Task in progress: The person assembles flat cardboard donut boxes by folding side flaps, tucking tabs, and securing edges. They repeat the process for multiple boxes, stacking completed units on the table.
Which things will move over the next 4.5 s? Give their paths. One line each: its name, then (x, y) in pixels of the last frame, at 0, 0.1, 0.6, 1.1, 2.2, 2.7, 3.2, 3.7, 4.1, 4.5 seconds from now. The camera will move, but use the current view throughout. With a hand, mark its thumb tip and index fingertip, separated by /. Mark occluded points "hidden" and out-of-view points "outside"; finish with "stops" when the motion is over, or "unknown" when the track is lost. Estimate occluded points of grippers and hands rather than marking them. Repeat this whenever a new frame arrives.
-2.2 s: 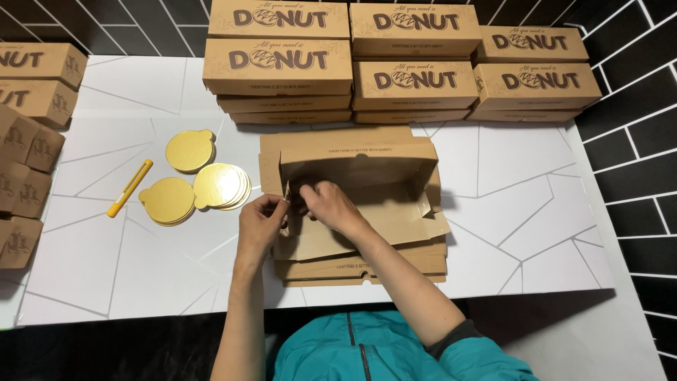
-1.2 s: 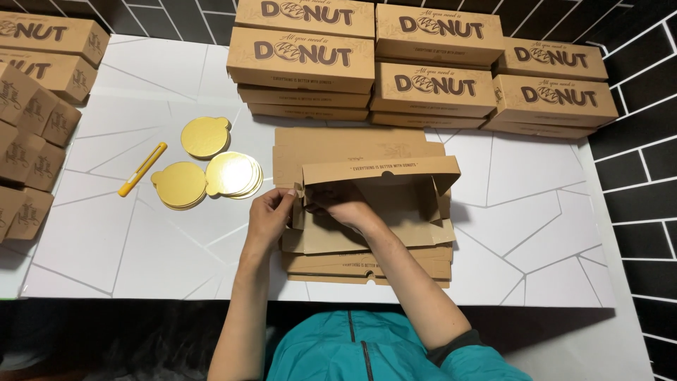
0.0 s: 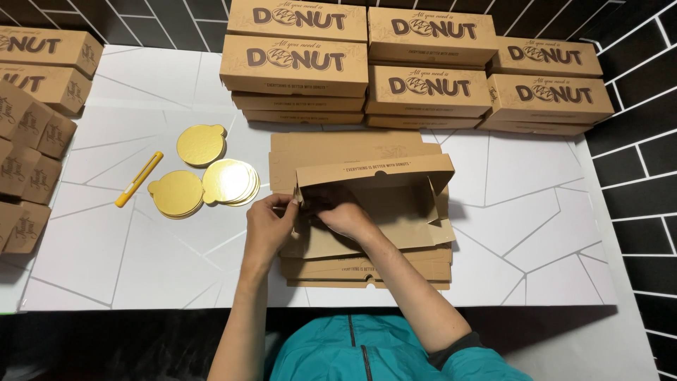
brown cardboard donut box: (371, 204) (371, 204) (370, 206) (371, 205) (371, 207) (364, 208) (362, 209) (353, 206) (355, 209) (359, 208)
left hand: (298, 204)/(300, 202) (294, 201)/(295, 203) (292, 200)/(296, 201) (299, 198)/(300, 195) (302, 218)/(302, 215) (449, 256)/(424, 235) (433, 235)/(423, 222) (429, 213)/(411, 213) (448, 205)/(421, 194) (434, 203)/(418, 196)
right hand: (300, 209)/(300, 192) (301, 211)/(301, 195) (309, 217)/(323, 223) (308, 215)/(320, 227) (413, 210)/(418, 212) (434, 209)/(440, 210) (439, 212)/(436, 207) (433, 221)/(428, 215) (428, 216)/(426, 217) (433, 207)/(428, 216)

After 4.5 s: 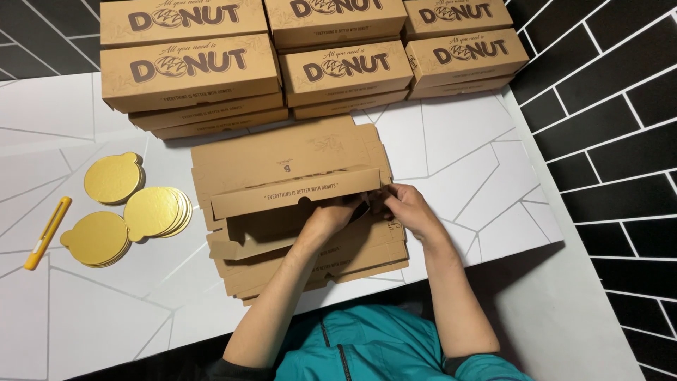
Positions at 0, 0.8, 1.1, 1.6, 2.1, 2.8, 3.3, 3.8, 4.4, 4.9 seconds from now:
left hand: (366, 190)/(354, 184) (370, 198)/(357, 188) (367, 199)/(357, 190) (362, 193)/(360, 188) (374, 197)/(357, 206) (371, 198)/(352, 216) (367, 199)/(356, 202) (372, 211)/(356, 218) (321, 222)/(320, 214) (222, 233)/(216, 233)
right hand: (372, 191)/(370, 201) (365, 193)/(368, 202) (369, 191)/(371, 200) (367, 199)/(374, 203) (369, 199)/(377, 205) (372, 197)/(375, 205) (371, 204)/(368, 199) (375, 203)/(369, 200) (384, 207)/(381, 210) (271, 266)/(268, 251)

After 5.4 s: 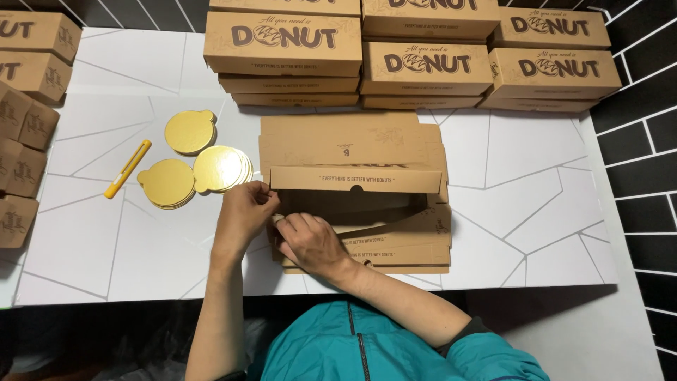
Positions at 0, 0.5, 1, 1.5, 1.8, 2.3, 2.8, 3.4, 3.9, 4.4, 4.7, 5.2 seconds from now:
brown cardboard donut box: (354, 199) (358, 195) (359, 189) stops
left hand: (277, 195)/(275, 199) (280, 200)/(283, 201) (283, 198)/(288, 205) (277, 195)/(286, 205) (285, 202)/(288, 204) (283, 203)/(287, 205) (282, 205)/(286, 207) stops
right hand: (284, 240)/(283, 226) (280, 213)/(305, 230) (304, 181)/(295, 212) (323, 176)/(298, 180) (321, 173)/(297, 182) (316, 174)/(297, 188) (308, 177)/(297, 191) (299, 193)/(297, 195) (293, 206)/(299, 209) (281, 201)/(304, 200) (287, 204)/(297, 206) (287, 211)/(295, 211)

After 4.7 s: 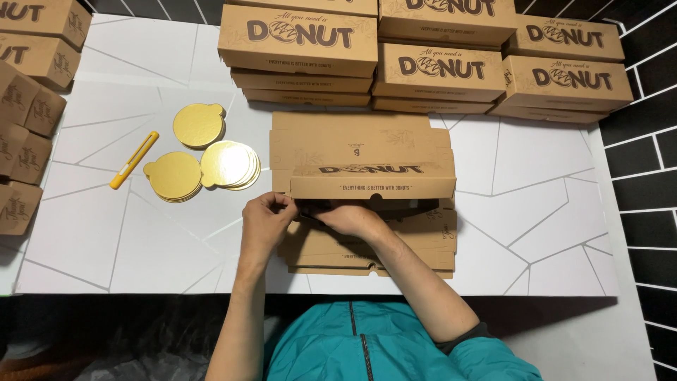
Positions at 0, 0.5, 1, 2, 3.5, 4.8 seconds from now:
right hand: (297, 202)/(305, 204) (296, 209)/(303, 209) (307, 197)/(303, 196) (317, 210)/(316, 201) (302, 215)/(328, 219) (307, 215)/(329, 228)

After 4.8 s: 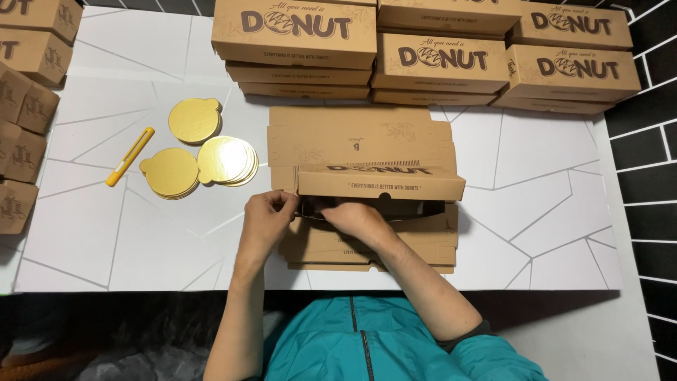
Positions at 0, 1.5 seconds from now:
left hand: (297, 198)/(300, 205) (309, 204)/(302, 197)
right hand: (306, 212)/(329, 225) (340, 191)/(316, 185)

